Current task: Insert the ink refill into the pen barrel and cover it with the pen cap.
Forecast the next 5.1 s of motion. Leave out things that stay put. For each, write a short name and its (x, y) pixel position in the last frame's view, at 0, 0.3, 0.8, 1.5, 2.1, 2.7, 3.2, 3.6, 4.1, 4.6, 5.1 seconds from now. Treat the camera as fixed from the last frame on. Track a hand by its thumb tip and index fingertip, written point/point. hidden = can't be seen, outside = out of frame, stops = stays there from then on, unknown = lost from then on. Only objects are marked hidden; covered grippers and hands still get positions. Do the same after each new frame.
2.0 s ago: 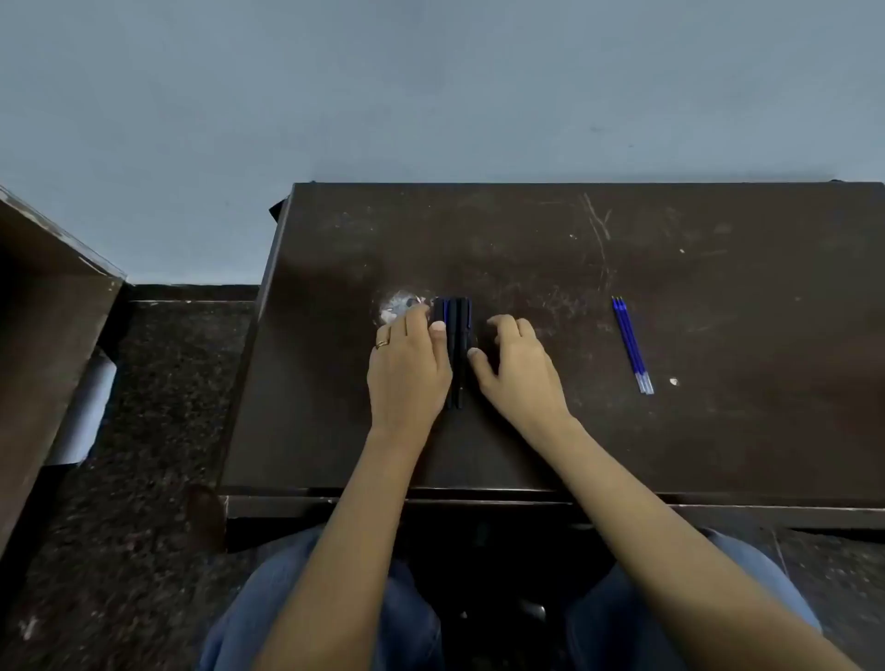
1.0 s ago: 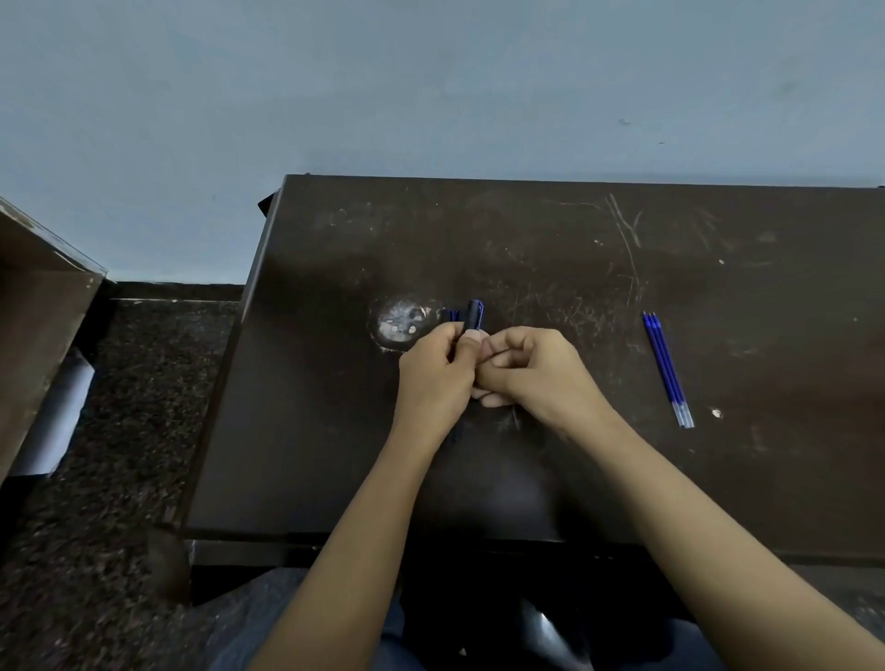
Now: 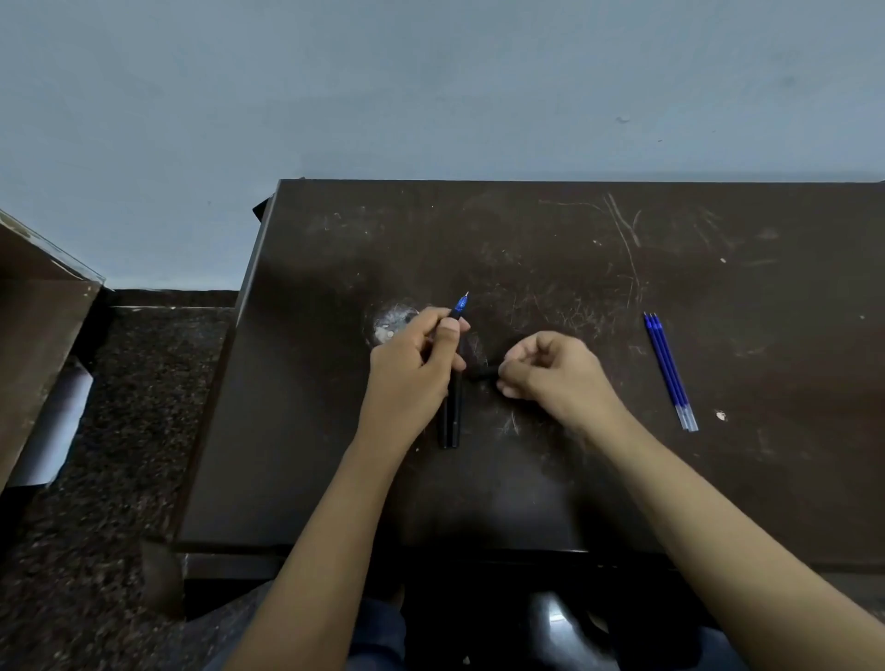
black pen barrel: (431, 357) (440, 349) (476, 374) (483, 379) (482, 377) (493, 373) (482, 371) (481, 368) (459, 366) (475, 365) (470, 355)
black pen cap: (489, 372) (506, 386) stops
black pen grip with blue tip: (459, 307) (471, 305) (521, 328) (514, 317) (515, 316) (526, 313) (515, 311) (518, 307) (499, 343) (504, 367) (504, 367)
blue ink refill: hidden hidden hidden hidden hidden hidden hidden (501, 333) (481, 299) (500, 306) (465, 249)
left hand: (449, 318)/(469, 327) (455, 329)/(468, 334) (494, 347)/(500, 385) (492, 338)/(510, 367) (489, 337)/(510, 354) (497, 334)/(522, 349) (488, 330)/(509, 341) (486, 331)/(508, 339) (461, 319)/(492, 323) (479, 322)/(507, 323) (471, 316)/(501, 318)
right hand: (504, 368)/(506, 365) (493, 364)/(501, 354) (505, 329)/(496, 331) (512, 328)/(500, 315) (504, 328)/(501, 318) (506, 314)/(506, 312) (510, 325)/(500, 302) (514, 322)/(507, 300) (510, 351)/(496, 333) (495, 316)/(482, 312) (473, 248)/(466, 247)

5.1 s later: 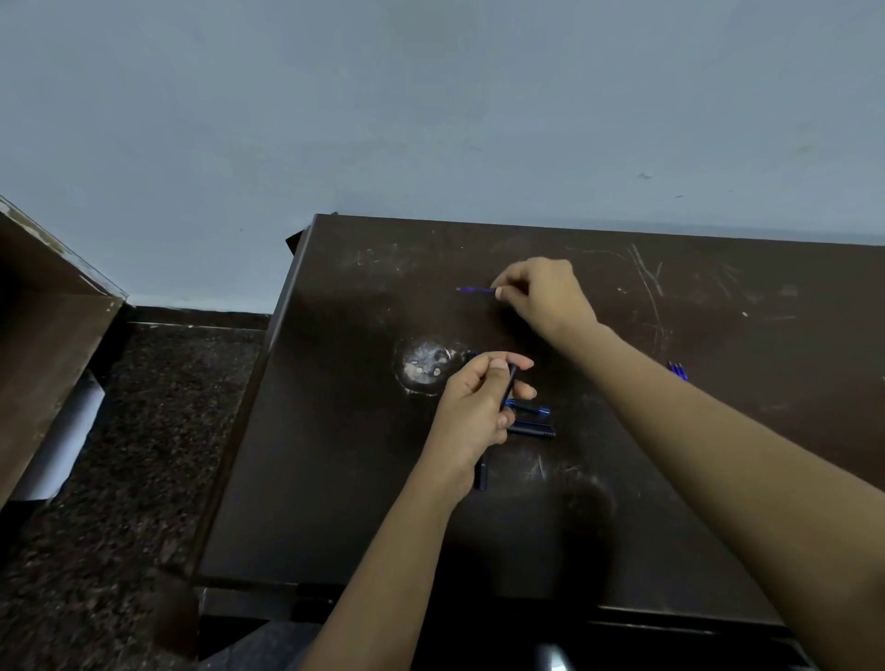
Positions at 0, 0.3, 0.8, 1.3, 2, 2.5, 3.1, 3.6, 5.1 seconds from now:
black pen barrel: (503, 398) (504, 401) (503, 398) (515, 403) (518, 409) (524, 415) (498, 404) (496, 401) (506, 418)
black pen grip with blue tip: (532, 408) (532, 408) (532, 408) (532, 408) (532, 408) (532, 408) (532, 408) (545, 403) (587, 354)
blue ink refill: (495, 291) (495, 304) (508, 304) stops
blue ink refill: (673, 371) (673, 371) (673, 371) (721, 428) (718, 395) (678, 365) (574, 371) (570, 364) (590, 391)
left hand: (505, 359)/(535, 363) (507, 360)/(537, 365) (506, 358)/(538, 362) (517, 361)/(550, 367) (522, 373)/(557, 382) (538, 378)/(569, 404) (507, 355)/(537, 371) (504, 356)/(531, 364) (524, 379)/(548, 383)
right hand: (503, 291)/(495, 289) (500, 300)/(492, 294) (539, 277)/(530, 266) (670, 396)/(691, 401) (678, 371)/(693, 403) (622, 339)/(618, 334) (552, 389)/(540, 379) (559, 404)/(544, 392) (568, 368)/(561, 353)

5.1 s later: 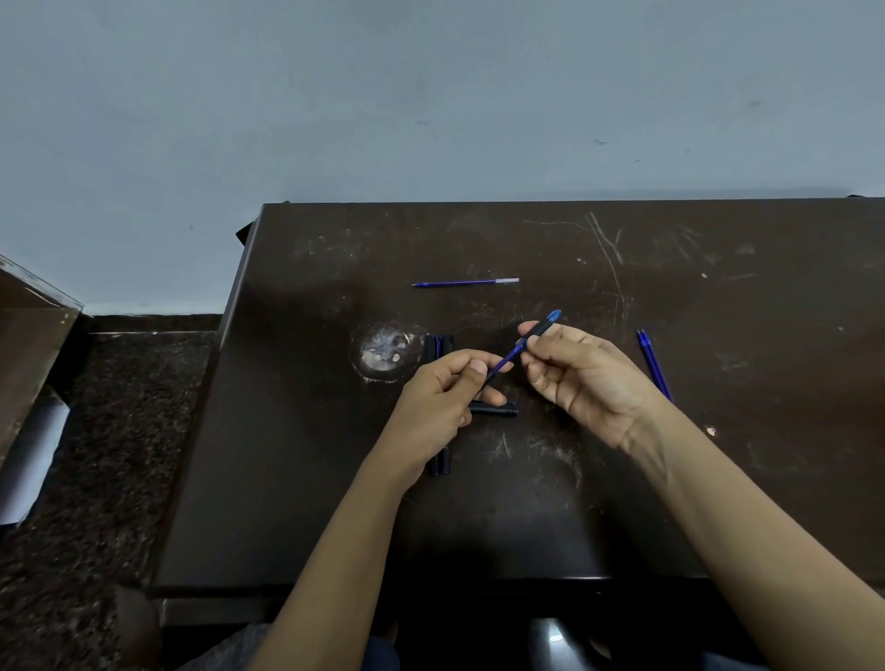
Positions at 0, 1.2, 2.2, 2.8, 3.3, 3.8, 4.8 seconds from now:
black pen barrel: (465, 398) (465, 386) (474, 375) (467, 376) (476, 383) (479, 400) (465, 370)
black pen grip with blue tip: (541, 327) (534, 332) (537, 326) (532, 331) (525, 335) (525, 334) (518, 329)
left hand: (480, 357)/(506, 359) (489, 361)/(502, 356) (479, 350)/(507, 366) (498, 364)/(492, 359) (489, 353)/(512, 374) (497, 364)/(523, 395) (486, 352)/(490, 384)
right hand: (523, 342)/(515, 328) (514, 352)/(502, 342) (526, 328)/(527, 322) (522, 334)/(526, 327) (520, 342)/(517, 333) (521, 344)/(494, 329) (502, 344)/(494, 332)

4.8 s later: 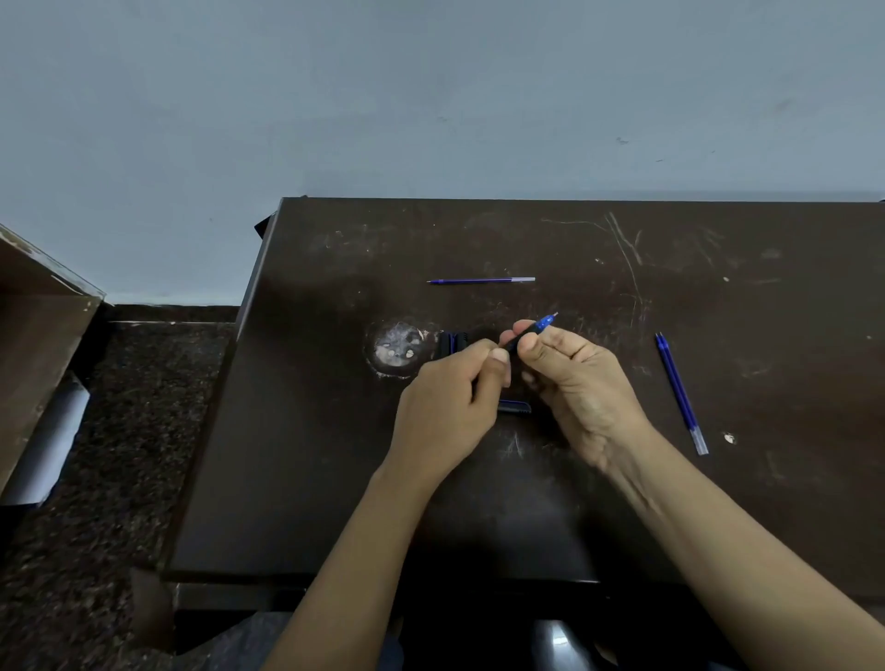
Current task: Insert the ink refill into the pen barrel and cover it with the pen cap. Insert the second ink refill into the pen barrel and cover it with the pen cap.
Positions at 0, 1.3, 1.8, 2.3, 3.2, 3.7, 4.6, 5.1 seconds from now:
black pen barrel: (480, 368) (481, 378) (482, 383) (517, 383) (548, 423) stops
black pen cap: (512, 407) (552, 343) (533, 364) (544, 331) (541, 355) stops
black pen barrel: (458, 458) (458, 458) (458, 458) (458, 458) (458, 458) (460, 423) (466, 416) (479, 396)
black pen cap: (460, 342) (460, 342) (460, 342) (460, 342) (460, 342) (463, 354) (488, 331) (519, 349)
left hand: (501, 351)/(505, 383) (497, 372)/(507, 363) (500, 374)/(508, 372) (510, 381)/(523, 377) (438, 349)/(454, 347) (430, 347)/(438, 345) (471, 350)/(478, 346) (500, 367)/(513, 395)
right hand: (518, 343)/(510, 330) (571, 338)/(554, 327) (550, 355)/(528, 350) (510, 358)/(525, 364) (536, 378)/(546, 380) (459, 406)/(448, 385) (468, 392)/(479, 380) (503, 351)/(506, 351)

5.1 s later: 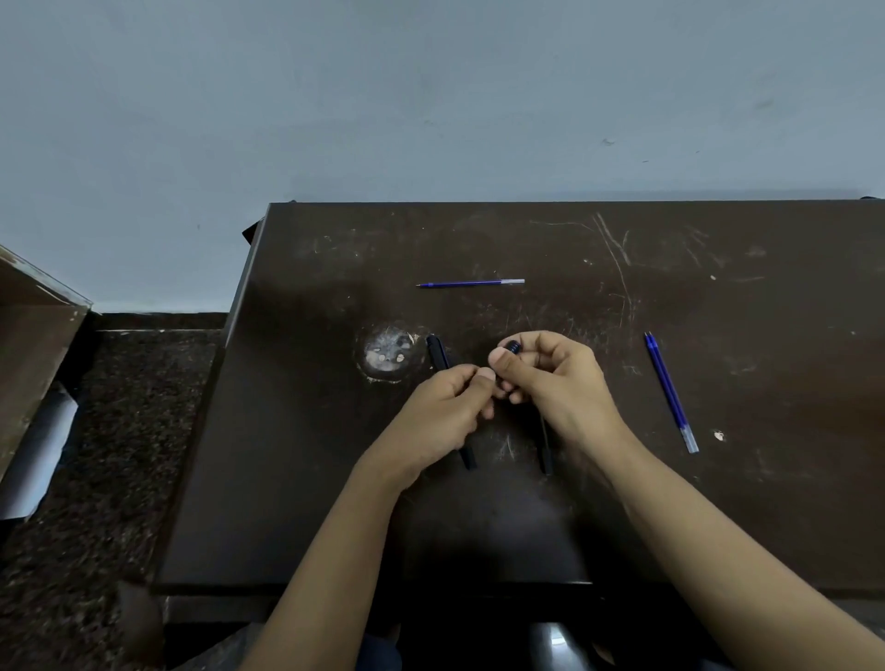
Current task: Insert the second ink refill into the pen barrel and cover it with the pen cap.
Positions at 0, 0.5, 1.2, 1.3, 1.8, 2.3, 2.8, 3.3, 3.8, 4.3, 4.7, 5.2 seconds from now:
black pen barrel: (469, 400) (467, 394) (433, 385) (435, 385) (469, 394) (470, 395) (473, 402) (479, 387) (478, 392) stops
black pen cap: (507, 351) (506, 354) (481, 400) (483, 406) (498, 402) stops
black pen grip with blue tip: hidden hidden (448, 325) (452, 329) (511, 350) (514, 348) (518, 347) (523, 343) (527, 328) (516, 334) stops
left hand: (490, 369)/(504, 398) (507, 370)/(516, 385) (445, 341)/(472, 353) (447, 343)/(474, 356) (497, 368)/(511, 396) (497, 359)/(506, 403) (496, 361)/(491, 405) (497, 369)/(510, 387) (498, 353)/(505, 391) (493, 359)/(513, 375) stops
right hand: (492, 353)/(496, 354) (511, 354)/(496, 344) (491, 409)/(495, 399) (486, 415)/(492, 407) (495, 352)/(495, 362) (499, 353)/(495, 354) (507, 356)/(500, 353) (512, 343)/(501, 340) (519, 334)/(503, 328) (515, 345)/(502, 326) (509, 354)/(491, 319) (509, 348)/(492, 325)

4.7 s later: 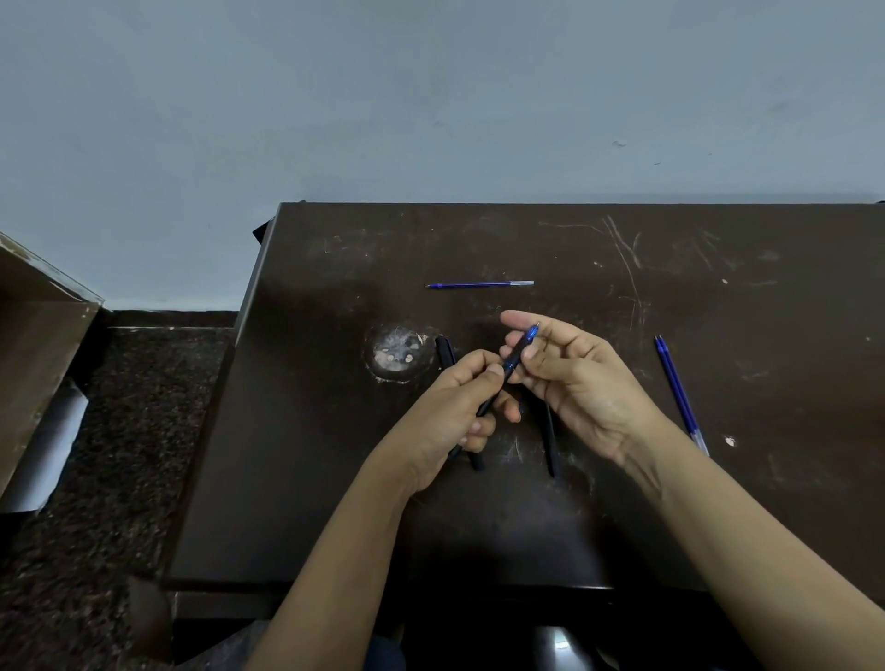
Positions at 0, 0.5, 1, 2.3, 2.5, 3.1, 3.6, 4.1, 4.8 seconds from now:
black pen barrel: (485, 404) (485, 401) (484, 405) (453, 388) (452, 387) (481, 402) (460, 384) stops
black pen grip with blue tip: (524, 343) (521, 340) (523, 344) (497, 375) (497, 384) (507, 393) stops
blue ink refill: hidden hidden hidden (472, 327) (471, 327) (532, 333) (521, 275) (474, 302) (460, 289)
left hand: (502, 367)/(521, 377) (501, 364)/(522, 370) (500, 368)/(521, 376) (462, 350)/(485, 348) (460, 349)/(485, 348) (497, 368)/(521, 375) (468, 349)/(492, 347) stops
right hand: (518, 356)/(500, 320) (519, 350)/(501, 326) (506, 356)/(499, 345) (504, 389)/(497, 364) (502, 382)/(498, 361) (535, 323)/(534, 319) (540, 283)/(516, 274) (484, 299)/(471, 292) (461, 285)/(460, 280)

